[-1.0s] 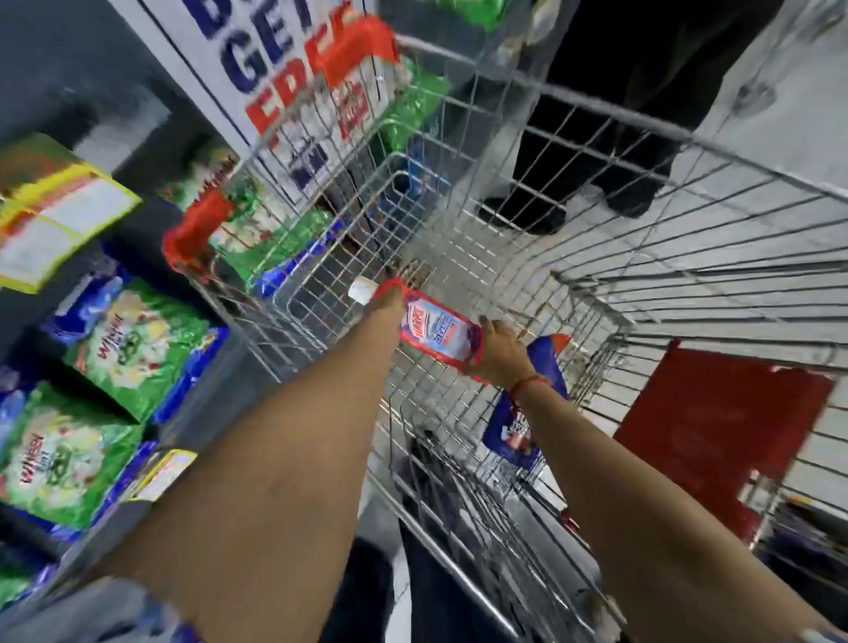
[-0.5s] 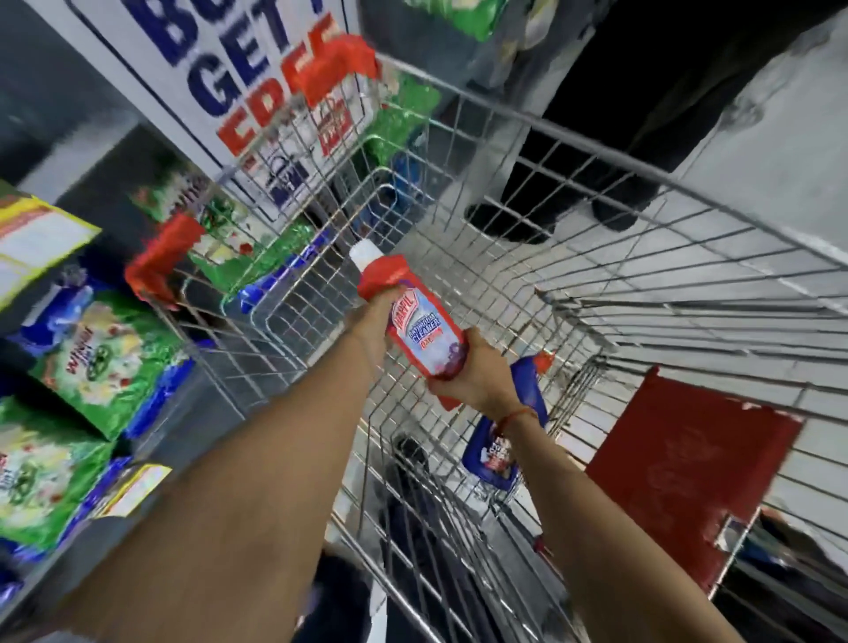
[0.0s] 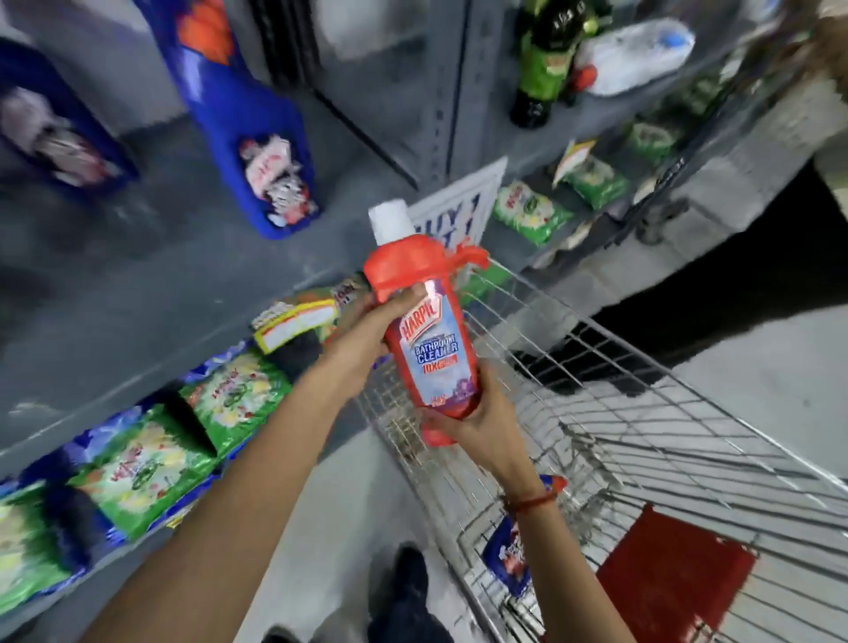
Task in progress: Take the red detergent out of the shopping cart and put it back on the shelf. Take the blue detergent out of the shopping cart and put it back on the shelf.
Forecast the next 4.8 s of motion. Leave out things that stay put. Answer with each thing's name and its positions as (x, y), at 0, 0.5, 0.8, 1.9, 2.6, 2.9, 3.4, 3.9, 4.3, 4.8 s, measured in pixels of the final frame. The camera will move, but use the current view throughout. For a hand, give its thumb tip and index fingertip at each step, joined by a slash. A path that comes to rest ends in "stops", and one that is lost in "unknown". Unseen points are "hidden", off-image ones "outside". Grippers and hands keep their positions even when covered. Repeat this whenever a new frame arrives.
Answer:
red Harpic bottle with white cap: (424, 329) outside outside outside stops
blue Harpic bottle with orange cap: (517, 544) (517, 544) (517, 544) (517, 544) (531, 522) (530, 521) (523, 486) (465, 346) (151, 224) (20, 223)
left hand: (420, 297)/(423, 299) outside unknown
right hand: (418, 423)/(450, 373) outside outside (198, 410)/(208, 398) (521, 535)/(545, 549) (520, 540)/(544, 536) (511, 503)/(530, 489) (462, 386)/(485, 341) (162, 289)/(204, 200) (62, 276)/(94, 200)

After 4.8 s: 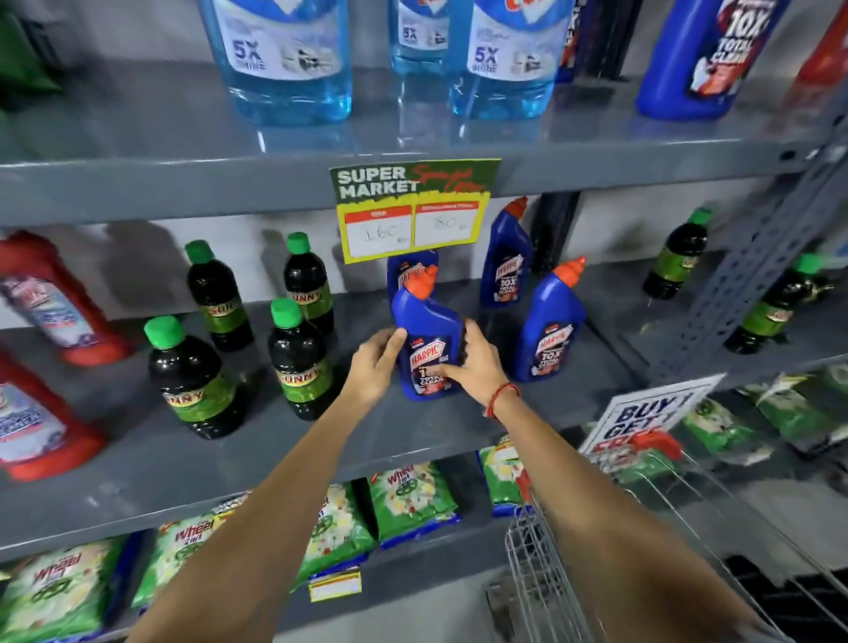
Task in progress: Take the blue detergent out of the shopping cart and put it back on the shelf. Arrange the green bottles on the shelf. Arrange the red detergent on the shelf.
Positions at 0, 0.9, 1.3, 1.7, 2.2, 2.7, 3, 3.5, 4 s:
red Harpic bottle with white cap: (33, 424) (33, 424) (33, 424) (33, 424) (33, 424) (33, 424) (33, 424) (42, 383) (32, 385)
blue Harpic bottle with orange cap: (427, 339) (433, 339) (436, 337) (440, 351) stops
left hand: (407, 326)/(414, 342) (441, 394)/(420, 374) (446, 391)/(424, 375) (402, 415)/(390, 386) (239, 418)/(166, 398) (226, 429)/(184, 399) outside outside outside
right hand: (424, 372)/(450, 333) (506, 370)/(563, 351) (510, 369)/(566, 350) (494, 391)/(527, 379) (280, 412)/(337, 373) (277, 419)/(330, 382) (122, 478)/(167, 441) (28, 470)/(73, 424) (9, 462)/(71, 425)

